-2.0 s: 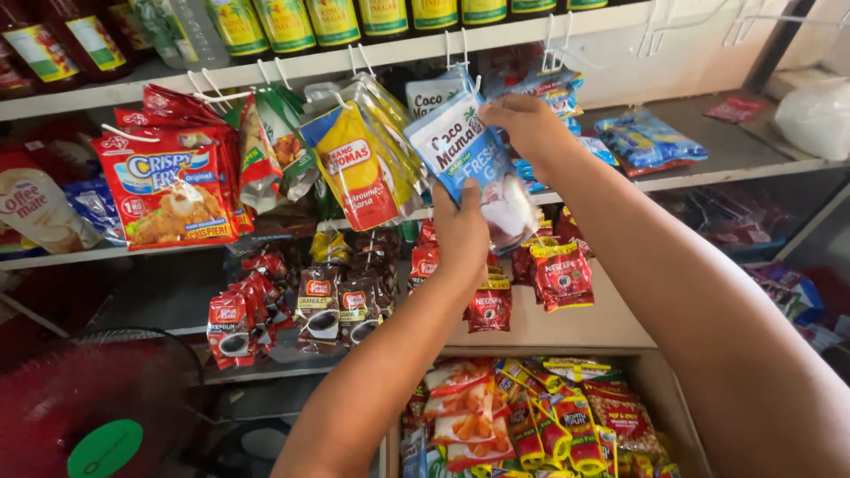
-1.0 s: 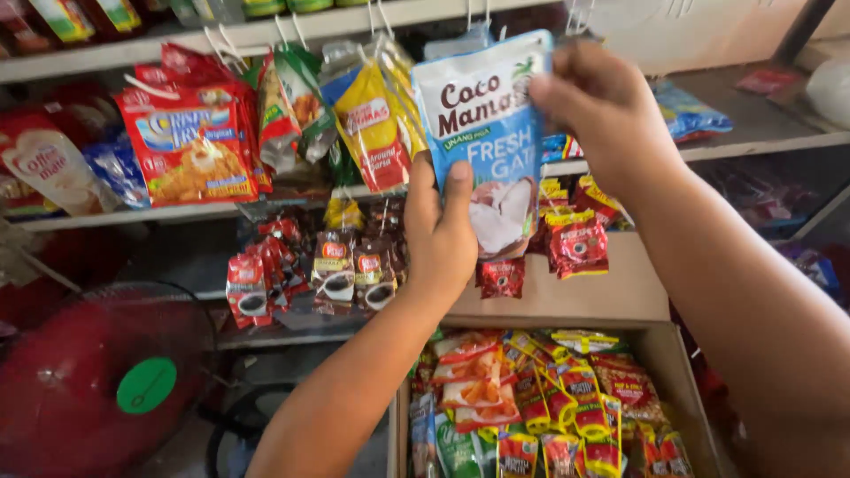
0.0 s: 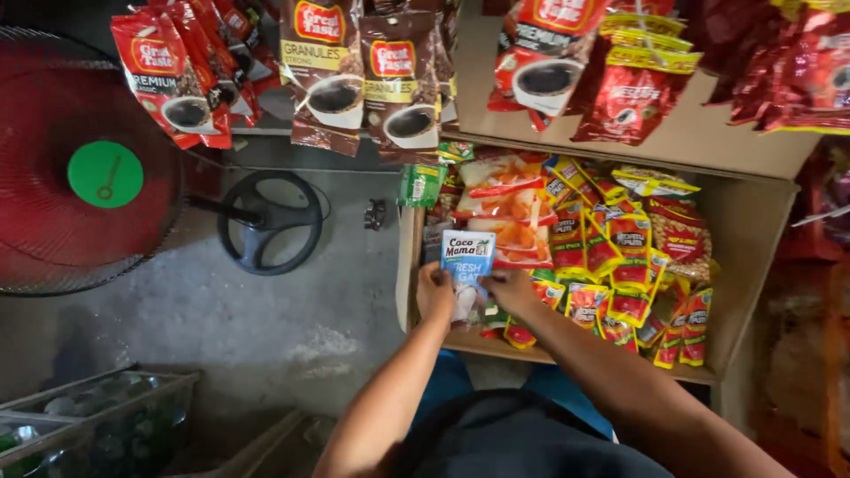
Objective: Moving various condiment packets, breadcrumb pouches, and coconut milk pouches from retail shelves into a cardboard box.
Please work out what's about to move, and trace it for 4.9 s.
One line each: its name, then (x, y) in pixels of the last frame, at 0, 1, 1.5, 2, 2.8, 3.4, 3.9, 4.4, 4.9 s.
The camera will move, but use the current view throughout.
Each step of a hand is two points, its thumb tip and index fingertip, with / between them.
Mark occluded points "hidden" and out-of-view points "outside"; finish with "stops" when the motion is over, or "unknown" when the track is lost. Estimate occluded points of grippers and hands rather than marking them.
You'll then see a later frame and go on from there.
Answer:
blue Coco Mama coconut milk pouch: hidden hidden hidden outside hidden hidden (685, 221) (497, 275) (470, 259)
left hand: (448, 270)/(441, 265) (473, 242)/(480, 220) outside outside outside unknown
right hand: (480, 278)/(481, 281) (484, 237)/(477, 236) outside unknown

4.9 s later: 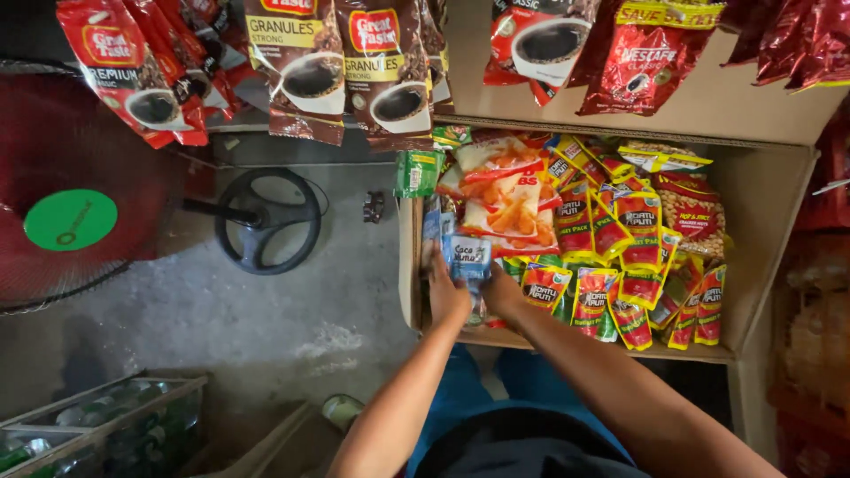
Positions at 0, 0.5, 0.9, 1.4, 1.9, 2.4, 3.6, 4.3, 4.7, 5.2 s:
blue Coco Mama coconut milk pouch: hidden hidden hidden hidden hidden hidden hidden hidden (682, 300) (492, 270)
left hand: (459, 278)/(437, 249) (500, 269)/(504, 252) outside outside outside unknown
right hand: (481, 279)/(488, 264) (494, 268)/(488, 250) (819, 77)/(764, 66) unknown

